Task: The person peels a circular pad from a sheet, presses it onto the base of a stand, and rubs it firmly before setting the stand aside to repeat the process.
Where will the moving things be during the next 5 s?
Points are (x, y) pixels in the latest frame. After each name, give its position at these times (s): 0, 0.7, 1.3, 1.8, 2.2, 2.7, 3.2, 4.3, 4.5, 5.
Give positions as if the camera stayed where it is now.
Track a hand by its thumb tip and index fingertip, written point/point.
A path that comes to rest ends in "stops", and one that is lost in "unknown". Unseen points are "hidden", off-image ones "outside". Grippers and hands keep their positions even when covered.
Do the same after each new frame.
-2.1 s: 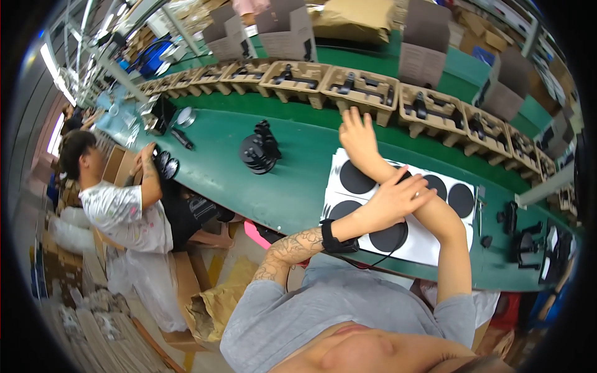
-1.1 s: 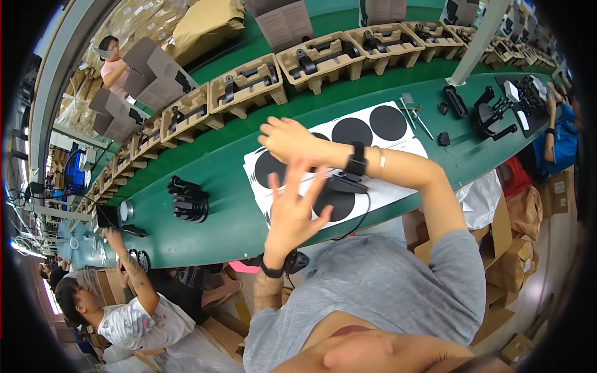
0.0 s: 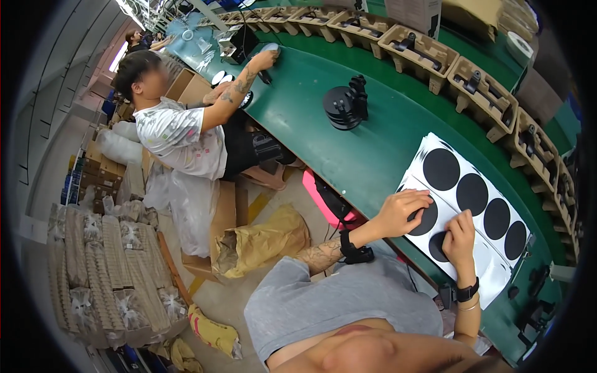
black round adhesive pad: (441, 246) (475, 203) (458, 230) (447, 204) (459, 201) (447, 195) (424, 157) hidden hidden hidden
black stand with round base: (340, 103) (342, 105) (319, 129) (453, 204) (464, 196) (455, 188) (424, 155) (432, 72) hidden hidden
left hand: (420, 211)/(425, 207) (336, 125)/(334, 82) (316, 128)/(308, 94) (411, 175)/(454, 148) (427, 173)/(464, 145) (433, 207)/(455, 142) (398, 148)/(423, 115) (354, 164)/(358, 135) (353, 171)/(361, 135) (340, 190)/(353, 139)
right hand: (451, 230)/(450, 228) (484, 217)/(492, 211) (478, 235)/(484, 230) (464, 225)/(466, 223) (471, 219)/(473, 219) (460, 204)/(462, 210) (417, 204)/(437, 179) (430, 75)/(433, 78) (423, 77)/(431, 81) (361, 175)/(360, 155)

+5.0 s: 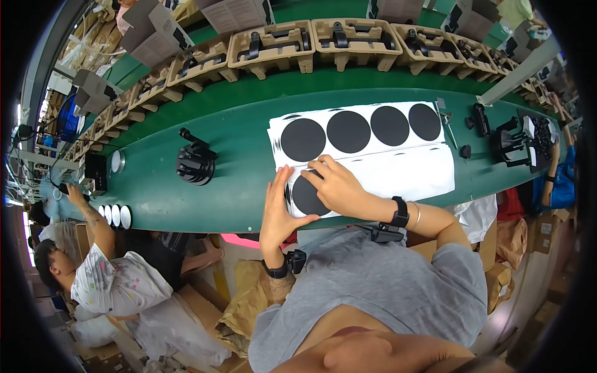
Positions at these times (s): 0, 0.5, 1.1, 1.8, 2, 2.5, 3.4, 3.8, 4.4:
black round adhesive pad: (310, 195) (301, 201) (302, 193) (349, 174) (337, 182) (290, 146) (288, 151) (284, 149) (261, 138)
black stand with round base: (194, 163) (194, 163) (194, 163) (194, 163) (179, 160) (176, 183) (289, 151) (286, 149) (270, 139)
left hand: (318, 218)/(286, 166) (308, 217)/(282, 175) (255, 186)/(234, 153) (173, 176)/(150, 162) (183, 176)/(174, 143) (158, 197)/(146, 169) (207, 174)/(250, 100) (250, 175)/(251, 95) (237, 150)/(241, 104)
right hand: (321, 189)/(305, 173) (311, 186)/(302, 180) (313, 166)/(309, 167) (351, 144)/(358, 146) (340, 155)/(344, 150) (319, 147)/(328, 143) (331, 149)/(344, 146) (325, 148)/(335, 145) (294, 161)/(278, 156)

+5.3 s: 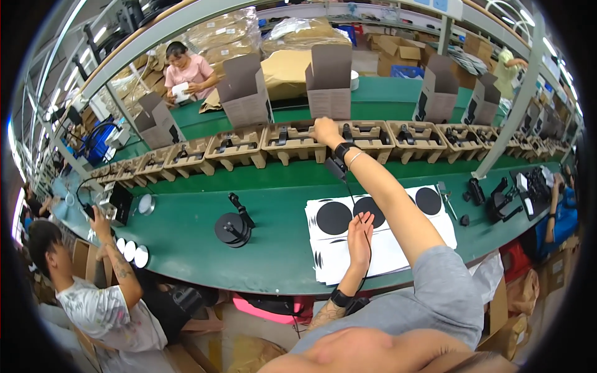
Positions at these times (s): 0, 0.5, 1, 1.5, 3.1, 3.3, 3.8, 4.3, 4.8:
black round adhesive pad: hidden hidden (417, 243) (417, 243) (440, 222) (478, 217) (472, 229) (450, 202) (363, 227)
black stand with round base: hidden hidden hidden hidden hidden hidden (191, 208) (195, 213) (214, 232)
white backing sheet strip: (387, 249) (387, 249) (447, 229) (470, 283) hidden hidden hidden hidden hidden
left hand: (361, 223)/(363, 213) (323, 223)/(335, 216) (296, 234)/(292, 225) (311, 246)/(306, 234) (347, 232)/(340, 219) (343, 233)/(335, 220) (248, 239)/(234, 231) (202, 226)/(186, 208) (197, 242)/(190, 218)
right hand: (317, 128)/(322, 124) (374, 232)/(402, 211) (436, 249)/(440, 248) (452, 283)/(459, 289) (451, 210)/(451, 210) (483, 211)/(479, 210) (479, 222)/(475, 219) (466, 194)/(462, 191) (384, 219)/(391, 211)

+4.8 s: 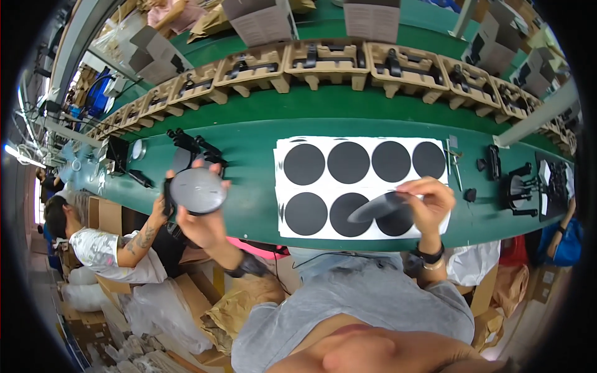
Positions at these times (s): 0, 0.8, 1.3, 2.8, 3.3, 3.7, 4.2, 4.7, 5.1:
black round adhesive pad: (377, 207) (343, 191) (327, 188) hidden hidden hidden hidden hidden hidden
black stand with round base: (198, 190) (334, 188) (312, 183) (293, 56) (287, 59) hidden hidden hidden hidden
left hand: (181, 201)/(175, 169) (281, 192)/(328, 137) (317, 210)/(322, 140) (251, 222)/(252, 188) (240, 237)/(237, 214) (249, 224)/(246, 202) (261, 217)/(251, 205) (258, 216)/(247, 208) (256, 216)/(246, 211)
right hand: (404, 196)/(415, 190) (372, 190)/(384, 186) (354, 180)/(366, 178) (295, 47)/(299, 45) (293, 55)/(294, 54) (288, 71)/(296, 69) (308, 213)/(296, 202) (319, 214)/(305, 202) (346, 209)/(335, 199)

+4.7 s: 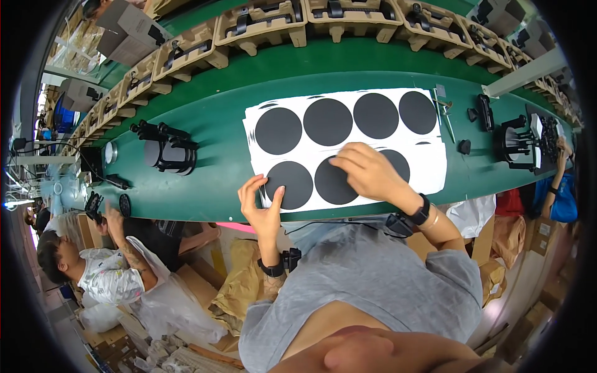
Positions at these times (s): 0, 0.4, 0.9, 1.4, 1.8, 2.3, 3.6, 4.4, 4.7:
black round adhesive pad: (395, 166) (395, 166) (380, 176) (401, 165) (435, 139) (437, 157) (301, 194) (290, 180) (249, 166)
black stand with round base: (153, 152) (153, 152) (153, 152) (153, 152) (153, 152) (119, 176) (254, 290) (252, 227) (200, 208)
left hand: (281, 188)/(267, 181) (277, 188)/(265, 185) (276, 185)/(262, 182) (279, 179)/(259, 171) (157, 159)/(140, 157) (150, 154)/(128, 145) (204, 251)/(250, 141) (268, 237)/(241, 147) (212, 202)/(210, 127)
right hand: (353, 173)/(338, 162) (378, 165)/(367, 155) (375, 162)/(369, 157) (408, 151)/(411, 153) (451, 142)/(457, 139) (457, 158)/(464, 155) (344, 194)/(351, 188) (307, 172)/(325, 167) (292, 186)/(288, 170)

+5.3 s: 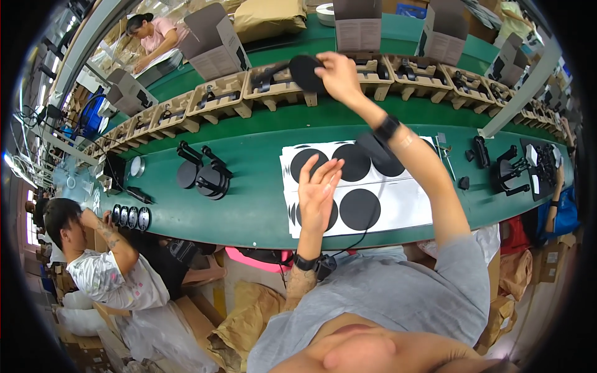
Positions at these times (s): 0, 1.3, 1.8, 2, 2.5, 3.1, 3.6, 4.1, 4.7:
black round adhesive pad: (326, 214) (326, 214) (326, 214) (326, 214) (326, 214) (277, 227) (295, 231) (283, 207) (266, 238)
black stand with round base: (188, 174) (188, 174) (188, 174) (188, 174) (188, 174) (188, 174) (188, 174) (188, 174) (148, 201)
left hand: (328, 192)/(319, 162) (323, 249)/(300, 220) (315, 245)/(285, 215) (311, 244)/(278, 216) (304, 239)/(270, 207) (294, 242)/(261, 209) (287, 255)/(268, 220) (159, 186)/(150, 181) (142, 200)/(141, 183)
right hand: (319, 78)/(319, 64) (341, 215)/(323, 208) (303, 237)/(288, 217) (294, 230)/(281, 211) (291, 222)/(275, 206) (281, 223)/(266, 209) (295, 224)/(289, 224) (282, 205)/(294, 199) (286, 223)/(283, 221)

